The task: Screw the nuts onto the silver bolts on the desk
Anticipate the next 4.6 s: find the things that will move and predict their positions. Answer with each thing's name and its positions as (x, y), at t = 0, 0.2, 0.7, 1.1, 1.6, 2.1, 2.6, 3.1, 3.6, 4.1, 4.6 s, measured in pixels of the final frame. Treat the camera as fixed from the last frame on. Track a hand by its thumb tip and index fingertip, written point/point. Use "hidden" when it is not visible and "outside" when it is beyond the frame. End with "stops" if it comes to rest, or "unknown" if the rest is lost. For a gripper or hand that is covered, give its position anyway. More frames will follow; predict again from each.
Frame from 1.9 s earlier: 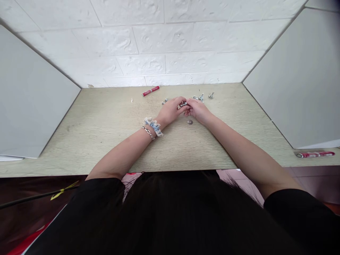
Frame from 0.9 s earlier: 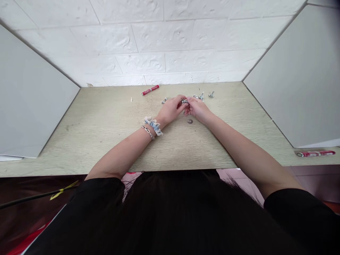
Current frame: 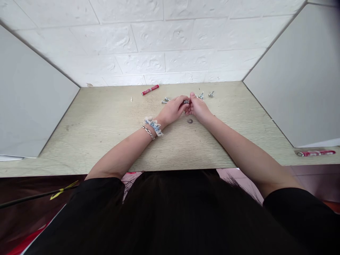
left hand: (186, 104)/(190, 102) (187, 105)/(190, 102) (186, 105)/(188, 102) (184, 107)/(187, 102) (184, 108)/(187, 105) (184, 107)/(185, 94) (186, 108)/(189, 91) stops
right hand: (188, 88)/(186, 104) (187, 89)/(187, 106) (186, 95)/(185, 105) (184, 99)/(185, 105) (182, 99)/(184, 106) (180, 100)/(184, 105) (184, 94)/(183, 106) (185, 95)/(185, 109) (178, 102)/(183, 105) (188, 94)/(185, 110) (183, 101)/(187, 107)

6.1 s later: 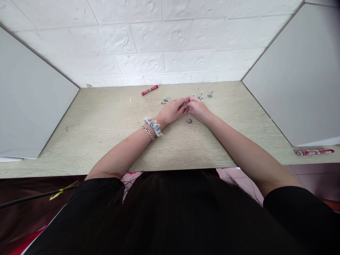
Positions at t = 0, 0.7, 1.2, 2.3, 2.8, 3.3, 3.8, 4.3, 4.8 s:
right hand: (186, 105)/(184, 103) (186, 91)/(184, 109) (183, 94)/(186, 105) (185, 92)/(185, 102) (183, 94)/(184, 104) (186, 99)/(186, 105) stops

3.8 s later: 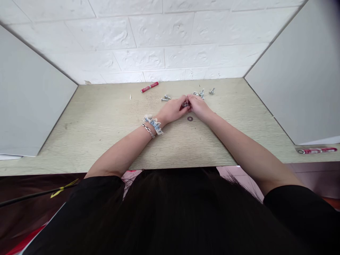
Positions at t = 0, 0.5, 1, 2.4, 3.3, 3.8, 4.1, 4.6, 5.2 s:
right hand: (186, 96)/(187, 102) (186, 98)/(187, 103) (186, 96)/(184, 101) (188, 100)/(188, 100) (185, 89)/(184, 103) (185, 100)/(182, 104) stops

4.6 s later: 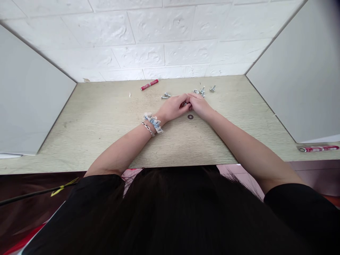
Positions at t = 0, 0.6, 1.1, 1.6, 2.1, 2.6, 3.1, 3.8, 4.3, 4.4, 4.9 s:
right hand: (187, 100)/(187, 102) (187, 99)/(184, 102) (186, 98)/(184, 102) (184, 94)/(183, 103) (183, 90)/(184, 100) (188, 101)/(188, 97) (188, 83)/(186, 98) (184, 87)/(184, 101) (184, 94)/(184, 101) (185, 96)/(185, 102) (186, 97)/(184, 103)

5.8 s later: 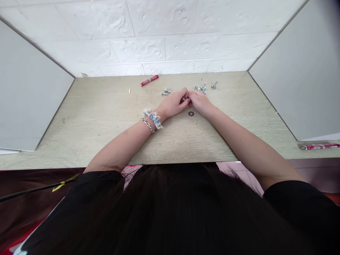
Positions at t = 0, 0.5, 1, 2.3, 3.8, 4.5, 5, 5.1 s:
left hand: (187, 100)/(187, 101) (188, 102)/(187, 100) (188, 98)/(187, 95) (190, 96)/(181, 103) (191, 101)/(184, 107) (191, 104)/(186, 108) (190, 100)/(185, 105) (190, 98)/(185, 103)
right hand: (186, 94)/(186, 99) (186, 94)/(187, 99) (185, 83)/(183, 95) (185, 84)/(189, 94) (186, 81)/(188, 96) (182, 86)/(187, 97) (185, 83)/(186, 96) (189, 79)/(186, 95)

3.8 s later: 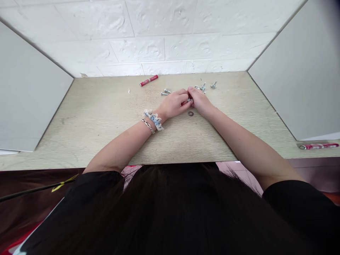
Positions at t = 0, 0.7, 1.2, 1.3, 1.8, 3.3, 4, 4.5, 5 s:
right hand: (186, 82)/(188, 96) (182, 86)/(186, 97) (184, 83)/(186, 96) (188, 79)/(185, 95) (190, 79)/(186, 98) (188, 81)/(186, 99) (186, 85)/(186, 94) (184, 87)/(185, 99) (183, 89)/(186, 101)

